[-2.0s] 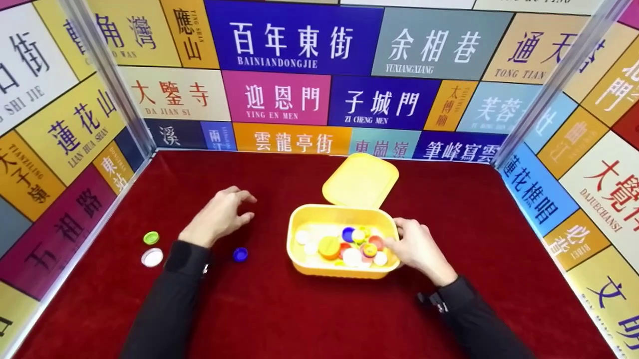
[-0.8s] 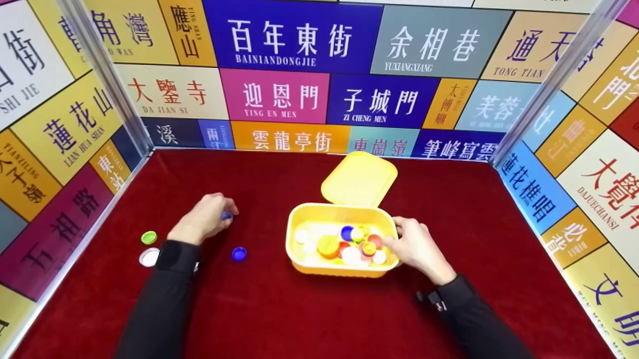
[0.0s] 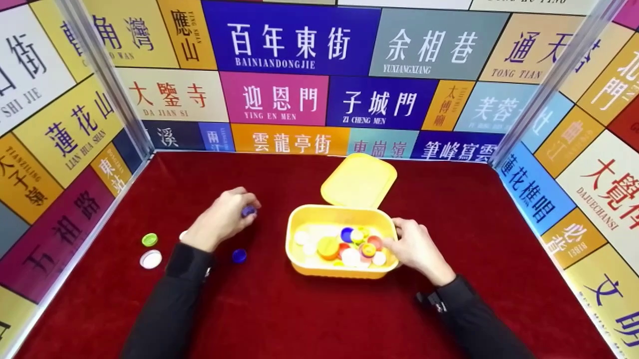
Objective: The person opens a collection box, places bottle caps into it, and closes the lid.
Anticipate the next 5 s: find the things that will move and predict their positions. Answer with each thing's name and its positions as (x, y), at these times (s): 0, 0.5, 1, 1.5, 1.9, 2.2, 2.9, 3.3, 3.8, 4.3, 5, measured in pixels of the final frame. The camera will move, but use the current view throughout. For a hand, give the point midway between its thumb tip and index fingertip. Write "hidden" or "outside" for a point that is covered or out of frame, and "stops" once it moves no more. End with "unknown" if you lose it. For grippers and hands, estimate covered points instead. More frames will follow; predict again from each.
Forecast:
small purple patterned bottle cap: (249, 210) (292, 220) (310, 244) (305, 260) stops
small white bottle cap: hidden (208, 225) (208, 225) (208, 225) (208, 225) (208, 225) hidden hidden hidden (209, 224) (228, 215)
left hand: (264, 207) (306, 218) (326, 242) (323, 239) (321, 235) (316, 227) (270, 203) (240, 206) (221, 215) (217, 218) (240, 212)

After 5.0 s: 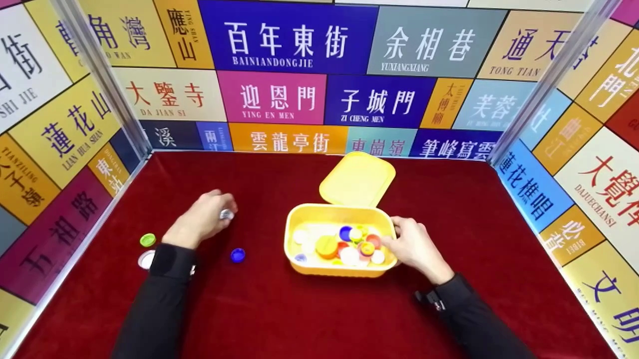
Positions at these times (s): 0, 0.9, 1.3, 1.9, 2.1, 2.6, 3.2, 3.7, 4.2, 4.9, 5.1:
small white bottle cap: (227, 214) (301, 238) (308, 246) stops
small white bottle cap: (185, 237) (185, 237) (185, 237) (185, 237) (185, 237) (185, 237) (186, 238) (187, 239) (188, 240) (232, 228) (261, 226)
left hand: (238, 212) (315, 236) (319, 242) (317, 236) (316, 236) (299, 216) (218, 228) (201, 235) (202, 235) (247, 224) (275, 222)

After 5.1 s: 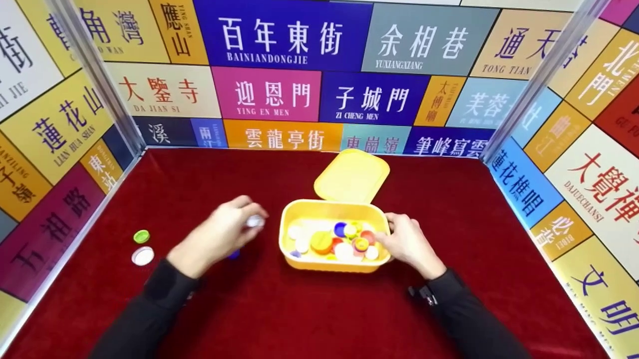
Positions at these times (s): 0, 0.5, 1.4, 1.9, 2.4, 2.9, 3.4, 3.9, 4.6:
small white bottle cap: (256, 221) (310, 239) (311, 256) stops
green bottle cap: (141, 236) (141, 236) (141, 236) (141, 236) (141, 236) hidden hidden hidden (217, 211)
left hand: (270, 218) (323, 239) (323, 236) (312, 226) (275, 207) (208, 213) (160, 231) (160, 229) (228, 209)

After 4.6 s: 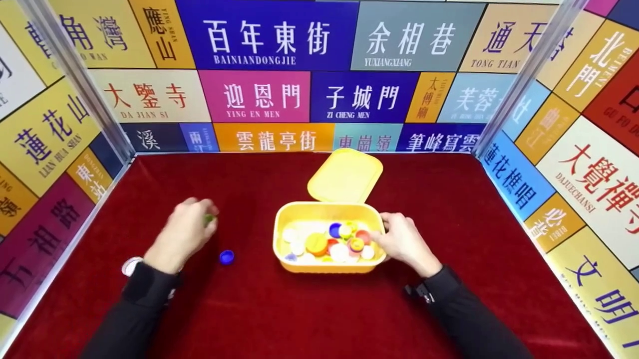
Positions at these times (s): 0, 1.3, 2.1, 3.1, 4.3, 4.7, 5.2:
green bottle cap: (209, 217) (301, 234) stops
large white bottle cap: (132, 266) (132, 266) (132, 266) (132, 266) (141, 262) (145, 258) (179, 235)
left hand: (221, 214) (314, 224) (300, 217) (214, 227) (148, 257) (153, 253) (190, 227)

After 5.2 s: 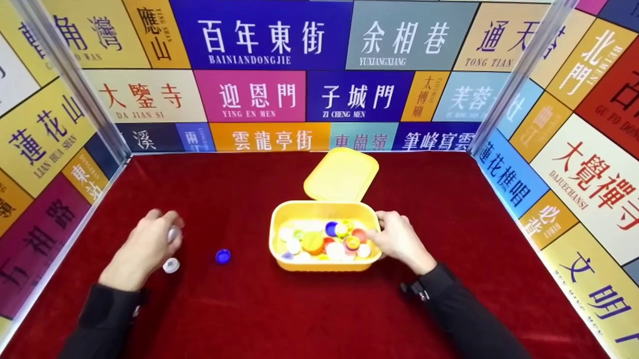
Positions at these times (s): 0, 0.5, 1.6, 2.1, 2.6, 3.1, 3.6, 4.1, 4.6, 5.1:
large white bottle cap: (174, 234) (222, 217) (299, 233) stops
left hand: (186, 227) (236, 209) (311, 228) (312, 227) (310, 223) (295, 216) (253, 217) (237, 248) (233, 248) (237, 241)

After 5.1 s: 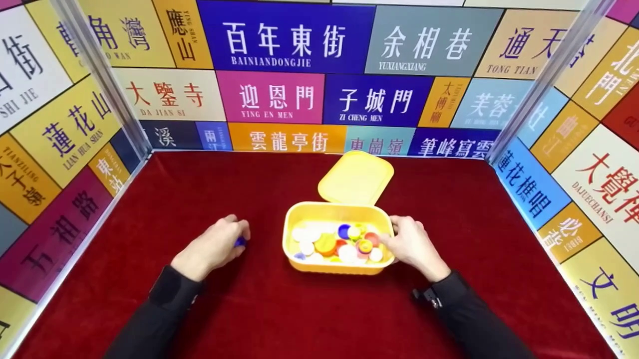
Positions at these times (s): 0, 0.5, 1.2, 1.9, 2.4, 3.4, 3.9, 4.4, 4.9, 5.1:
blue bottle cap: (240, 241) (262, 221) (307, 230) stops
small white bottle cap: (187, 259) (187, 259) (187, 259) (187, 259) (187, 259) (192, 259) (194, 258) (199, 251) (258, 218) (280, 215)
left hand: (252, 239) (275, 218) (321, 229) (325, 229) (318, 227) (229, 246) (201, 254) (208, 246) (269, 214) (293, 211)

